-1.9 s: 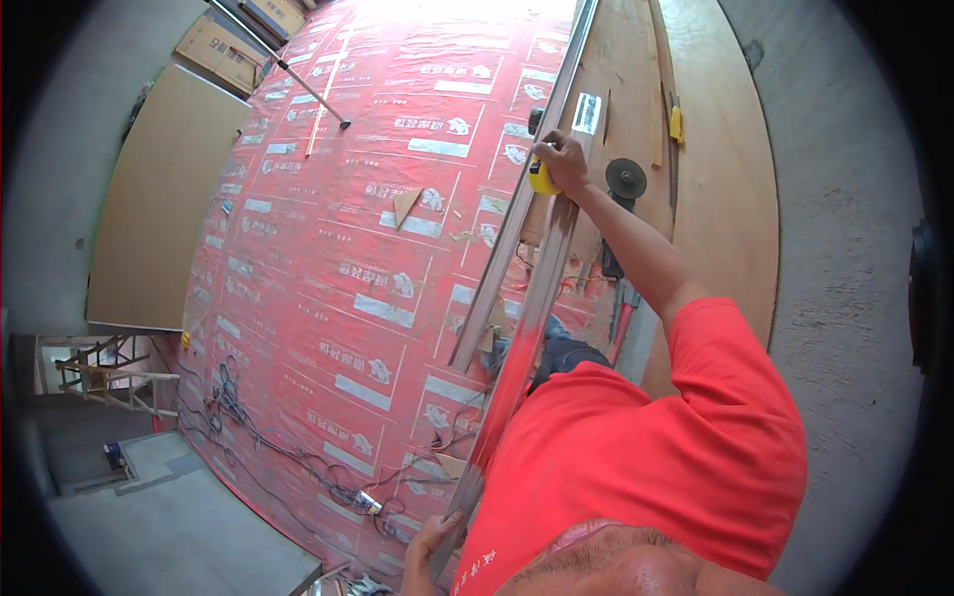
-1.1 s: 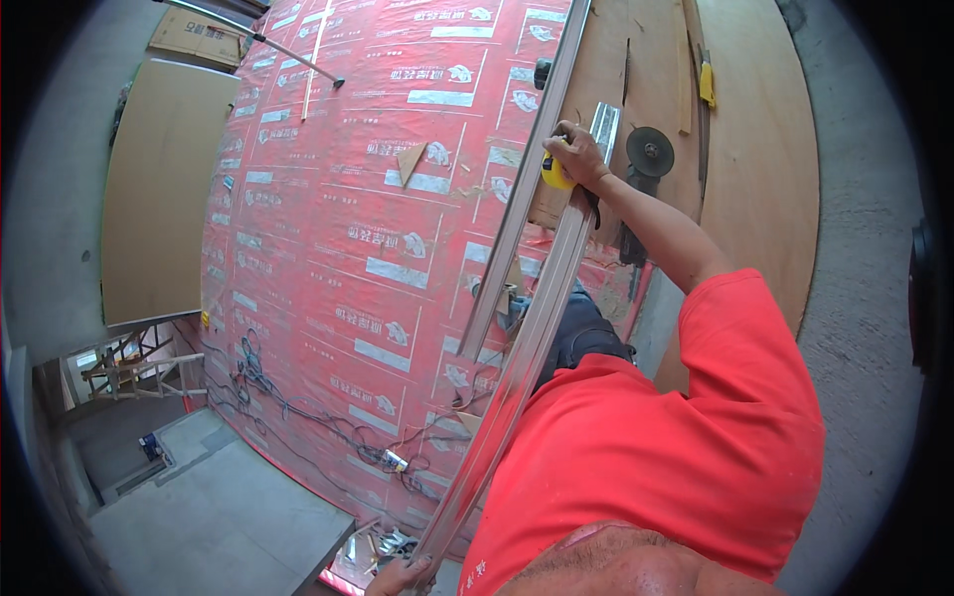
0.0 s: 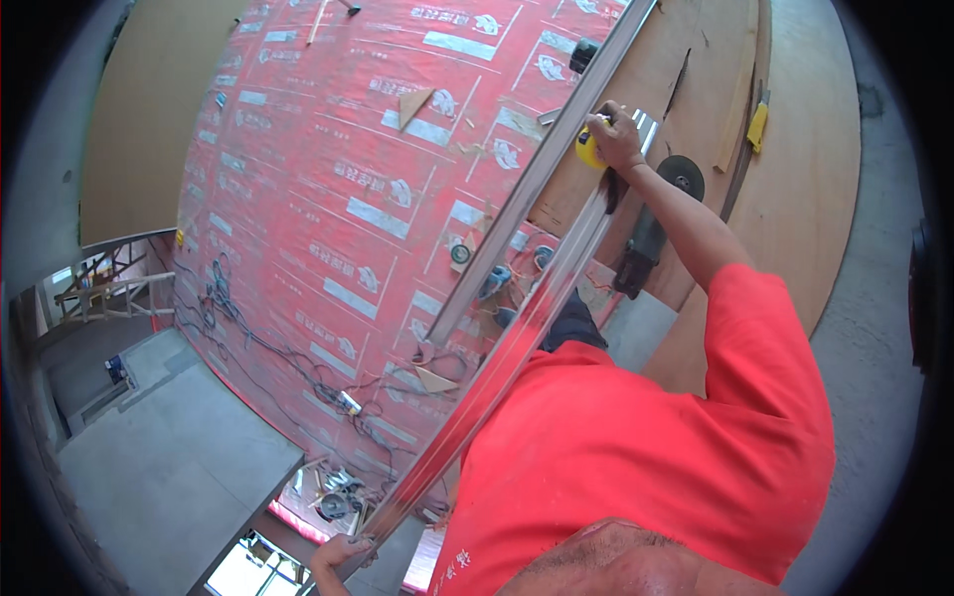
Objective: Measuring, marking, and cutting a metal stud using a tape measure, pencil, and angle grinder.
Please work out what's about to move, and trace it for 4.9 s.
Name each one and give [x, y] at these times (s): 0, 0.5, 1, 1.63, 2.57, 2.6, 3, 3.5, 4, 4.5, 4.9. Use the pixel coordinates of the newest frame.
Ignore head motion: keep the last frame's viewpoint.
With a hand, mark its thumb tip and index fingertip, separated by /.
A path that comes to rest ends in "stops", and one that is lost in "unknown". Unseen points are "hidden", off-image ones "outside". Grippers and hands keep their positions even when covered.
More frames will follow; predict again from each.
long metal stud: [484, 390] [475, 411] [447, 406] [405, 432] [437, 233] [452, 218] [518, 181] [586, 123] [602, 95] [606, 82] [598, 86]
yellow tape measure: [590, 149] [608, 142] [551, 386] [663, 173] [472, 285] [489, 268] [602, 125] [637, 101] [640, 71] [644, 51] [618, 105]
left hand: [370, 544]/[374, 547] [375, 532]/[377, 536] [386, 480]/[389, 491] [412, 457]/[399, 437] [433, 440]/[396, 406] [438, 448]/[407, 422] [425, 468]/[404, 458] [466, 336]/[442, 328] [496, 281]/[470, 273] [514, 249]/[484, 242] [537, 218]/[512, 203]
right hand: [589, 125]/[594, 123] [623, 113]/[623, 117] [524, 342]/[527, 356] [629, 110]/[595, 103] [420, 233]/[437, 277] [437, 208]/[452, 258] [568, 61]/[569, 101] [630, 61]/[630, 75] [640, 38]/[636, 47] [647, 19]/[644, 27] [615, 69]/[613, 82]

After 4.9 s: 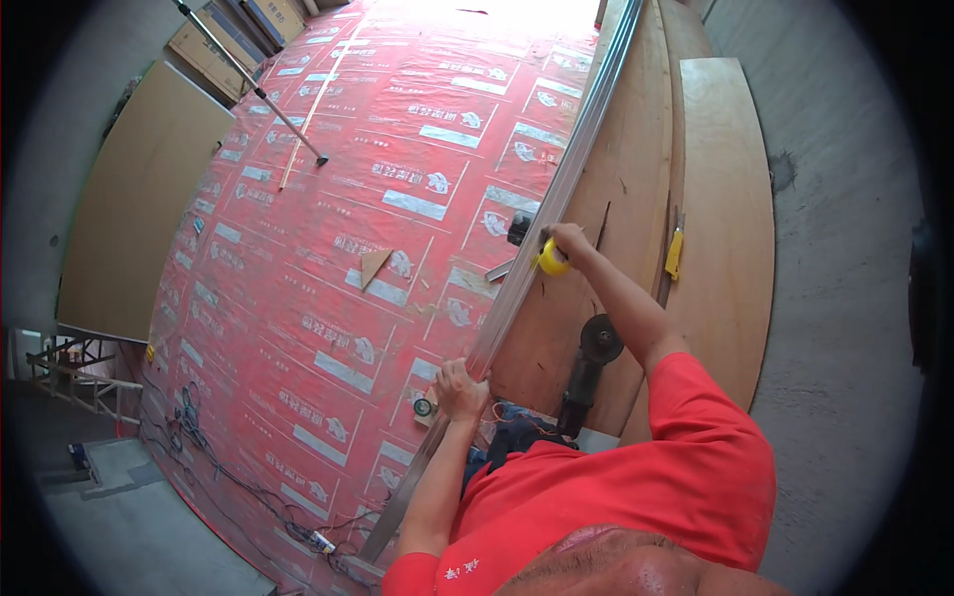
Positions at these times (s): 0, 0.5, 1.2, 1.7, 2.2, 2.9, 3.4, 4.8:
long metal stud: [534, 246] [497, 337] [474, 367] [486, 345] [486, 346] [486, 344] [495, 331] [428, 485]
yellow tape measure: [553, 258] [568, 258] [543, 299] [530, 304] [529, 303] [529, 304] [526, 380] [462, 433]
left hand: [489, 373]/[466, 362] [460, 426]/[438, 401] [409, 495]/[380, 502] [416, 470]/[409, 469] [414, 473]/[408, 469] [421, 470]/[409, 465] [449, 442]/[432, 433] [368, 562]/[375, 558]
right hand: [548, 225]/[548, 236] [551, 231]/[556, 244] [516, 276]/[529, 286] [506, 286]/[516, 295] [503, 285]/[510, 289] [504, 285]/[511, 291] [486, 360]/[496, 372] [443, 446]/[449, 432]

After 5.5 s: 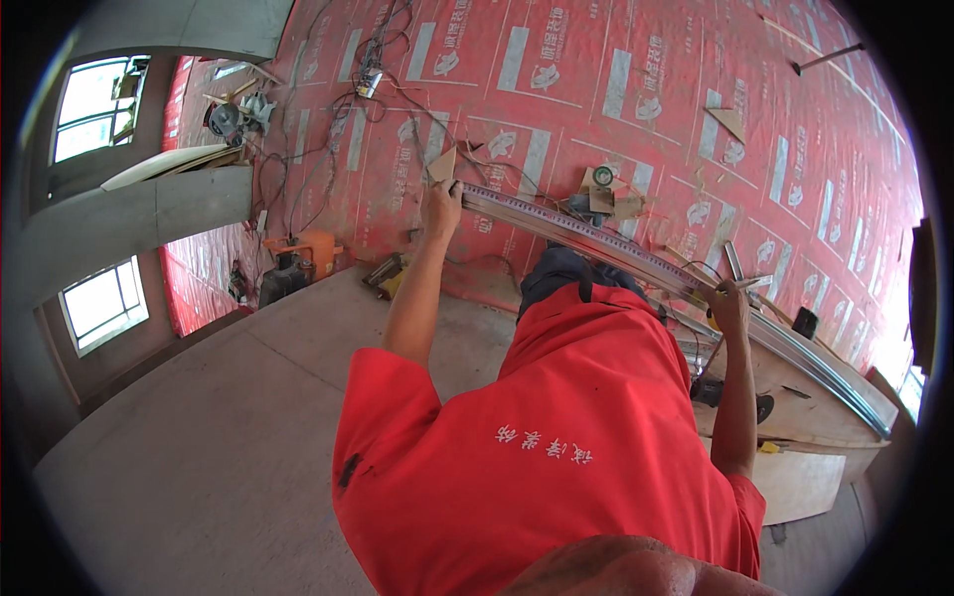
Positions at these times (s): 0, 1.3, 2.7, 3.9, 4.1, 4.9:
long metal stud: [671, 277] [725, 318] [745, 331] stops
yellow tape measure: [715, 313] [762, 345] [770, 348] [764, 347] [764, 347] [750, 339]
left hand: [462, 182]/[454, 182] [461, 218]/[470, 193] [699, 319]/[729, 318] [703, 323]/[731, 319] [699, 320]/[728, 319] [661, 293]/[699, 292]
right hand: [703, 289]/[718, 296] [756, 337]/[771, 336] [763, 334]/[754, 326] [738, 345]/[741, 335] [735, 348]/[738, 338] [736, 348]/[749, 329]

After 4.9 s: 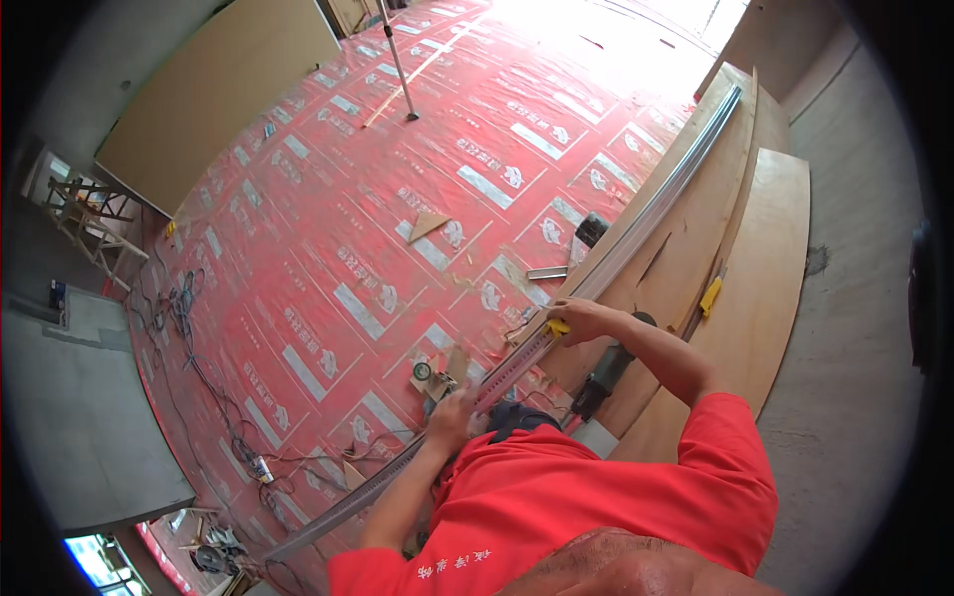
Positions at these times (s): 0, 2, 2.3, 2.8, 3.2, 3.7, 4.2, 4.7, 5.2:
long metal stud: [537, 343] [537, 343] [537, 343] [537, 343] [537, 343] [511, 359] [504, 367] stops
yellow tape measure: [558, 325] [650, 378] stops
angle grinder: [604, 375] [605, 360] [580, 357] [605, 355] [622, 345] [592, 361] [577, 375] stops
left hand: [469, 414]/[473, 385] [586, 424]/[561, 383] [566, 417]/[540, 380] [571, 427]/[567, 394] [539, 408]/[520, 366] [462, 424]/[443, 407] stops
right hand: [564, 342]/[551, 321] [599, 352]/[603, 343] [577, 346]/[571, 345] [599, 346]/[596, 345] [612, 344]/[615, 339] [580, 374]/[588, 355] [569, 386]/[574, 364] [566, 385]/[573, 360] [571, 384]/[578, 357]

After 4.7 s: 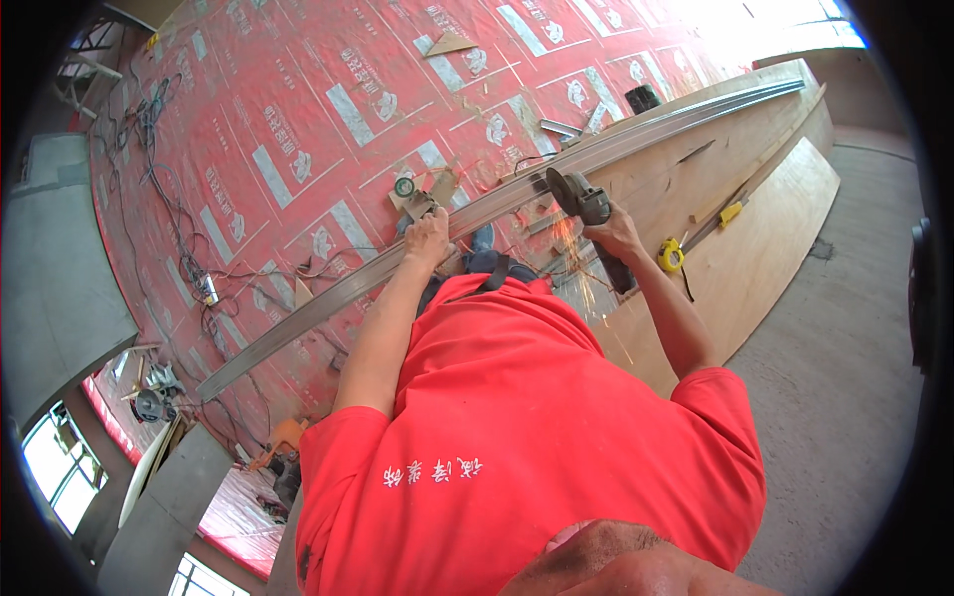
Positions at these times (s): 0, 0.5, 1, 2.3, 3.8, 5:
long metal stud: [522, 191] [522, 190] [518, 195] [513, 196] [505, 203] [521, 194]
angle grinder: [596, 221] [599, 220] [597, 217] [597, 210] [589, 193] [590, 214]
right hand: [587, 229]/[595, 209] [589, 231]/[599, 209] [586, 228]/[595, 208] [584, 223]/[590, 206] [578, 201]/[585, 191] [583, 228]/[594, 221]

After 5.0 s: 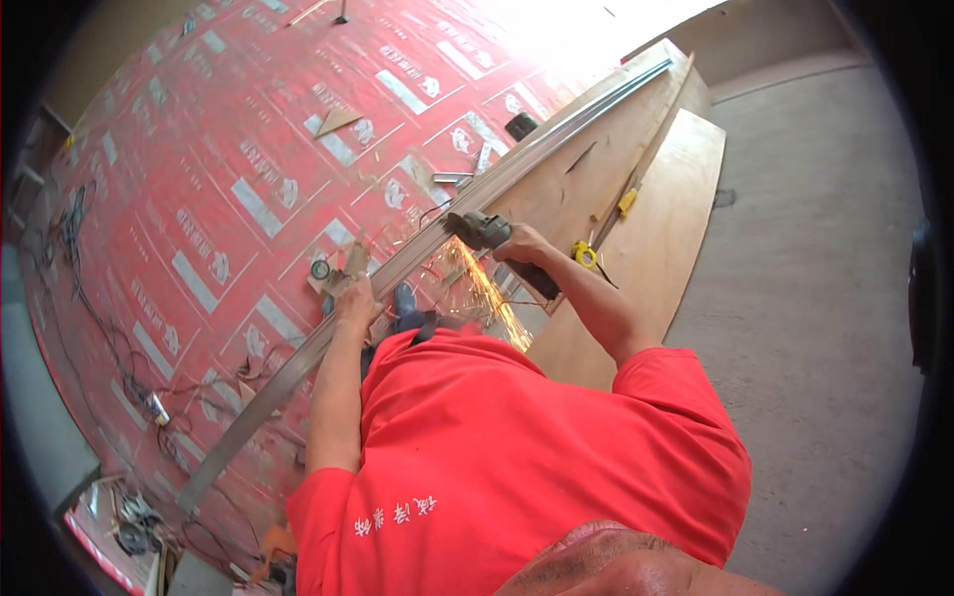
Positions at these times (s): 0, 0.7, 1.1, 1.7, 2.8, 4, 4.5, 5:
long metal stud: [432, 238] [431, 241] [431, 238] [431, 240] [432, 239] [614, 134] stops
angle grinder: [499, 243] [507, 235] [501, 231] [502, 230] [501, 227] [404, 213] [499, 192] [540, 217]
short metal stud piece: hidden hidden hidden hidden hidden [404, 214] [299, 268] [244, 295]
left hand: [374, 302]/[362, 283] [385, 300]/[366, 277] [382, 302]/[368, 281] [382, 302]/[368, 280] [382, 299]/[367, 277] [398, 272]/[356, 249] [324, 248]/[295, 244] [260, 289]/[238, 290]
right hand: [496, 257]/[505, 249] [499, 251]/[504, 239] [495, 242]/[500, 233] [494, 241]/[499, 233] [495, 239]/[500, 230] [405, 199]/[408, 198] [498, 183]/[488, 186] [531, 210]/[530, 218]

